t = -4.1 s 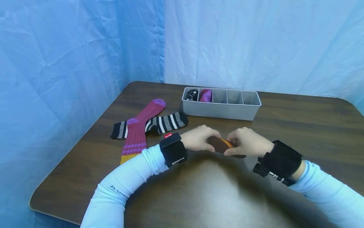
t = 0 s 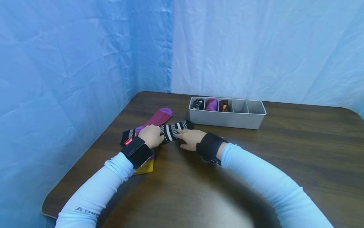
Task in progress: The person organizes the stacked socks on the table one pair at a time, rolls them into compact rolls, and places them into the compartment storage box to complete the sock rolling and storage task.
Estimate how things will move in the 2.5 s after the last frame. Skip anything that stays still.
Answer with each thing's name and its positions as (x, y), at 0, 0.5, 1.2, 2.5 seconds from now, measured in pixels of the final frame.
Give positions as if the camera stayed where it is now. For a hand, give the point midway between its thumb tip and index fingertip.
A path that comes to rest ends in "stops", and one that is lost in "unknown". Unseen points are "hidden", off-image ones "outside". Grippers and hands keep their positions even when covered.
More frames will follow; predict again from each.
magenta socks with purple toes and yellow cuffs: (149, 127) (145, 136) (157, 151) hidden
black and white striped socks: (164, 132) (159, 133) (169, 140) (169, 140)
left hand: (159, 138) (154, 166) (178, 172) unknown

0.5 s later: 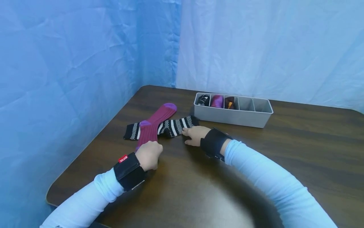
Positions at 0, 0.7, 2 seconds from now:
magenta socks with purple toes and yellow cuffs: (150, 131) (162, 147) hidden
black and white striped socks: (163, 128) (173, 135) (173, 135)
left hand: (158, 161) (182, 168) unknown

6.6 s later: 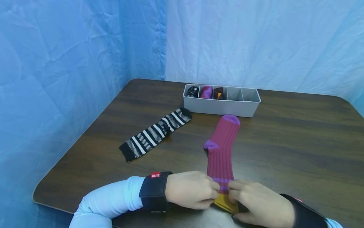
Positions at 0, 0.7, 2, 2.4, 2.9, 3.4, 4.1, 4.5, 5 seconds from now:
magenta socks with purple toes and yellow cuffs: (220, 156) (220, 155) (220, 155) (220, 156) (219, 158) (219, 159) (218, 164) stops
left hand: (209, 201) (212, 191) (210, 195) (213, 191) (211, 188) (211, 192) (207, 185) stops
right hand: (231, 211) (229, 196) (233, 203) (232, 197) (228, 195) (228, 197) (229, 194) (227, 188) (227, 191)

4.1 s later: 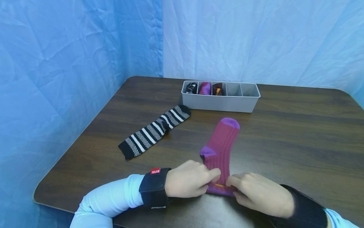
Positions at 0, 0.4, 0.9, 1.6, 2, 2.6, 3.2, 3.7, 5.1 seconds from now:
magenta socks with purple toes and yellow cuffs: (218, 160) (219, 160) (219, 160) (220, 166) stops
left hand: (207, 182) (207, 180) (208, 182) (210, 184) (212, 181) (211, 181) (214, 180) (211, 181) (214, 175)
right hand: (229, 190) (227, 184) (227, 188) (230, 191) (229, 185) (230, 183) (227, 189) (228, 187) (228, 179)

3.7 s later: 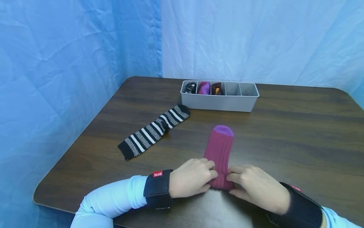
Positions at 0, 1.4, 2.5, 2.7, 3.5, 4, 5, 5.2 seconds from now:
magenta socks with purple toes and yellow cuffs: (220, 166) (219, 167) (219, 171) (219, 172) (217, 176) stops
left hand: (210, 181) (213, 174) (212, 181) (214, 183) (210, 184) (210, 182) (205, 173) (207, 173)
right hand: (226, 186) (226, 178) (226, 182) (226, 182) (222, 188) (224, 181) stops

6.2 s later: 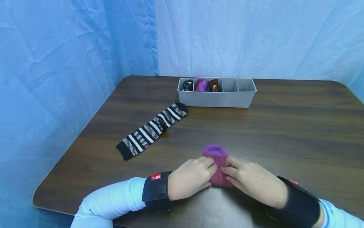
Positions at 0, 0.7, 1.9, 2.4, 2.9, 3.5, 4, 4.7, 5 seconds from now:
magenta socks with purple toes and yellow cuffs: (218, 171) (219, 176) (219, 178) (217, 171) (220, 168) (218, 164) (212, 156) (215, 157) (213, 152)
left hand: (211, 175) (211, 179) (215, 170) (214, 166) (213, 164) (210, 165) (207, 156) (209, 155) (209, 153)
right hand: (222, 175) (225, 184) (222, 176) (218, 172) (219, 168) (219, 162) (213, 158) (213, 156) (212, 154)

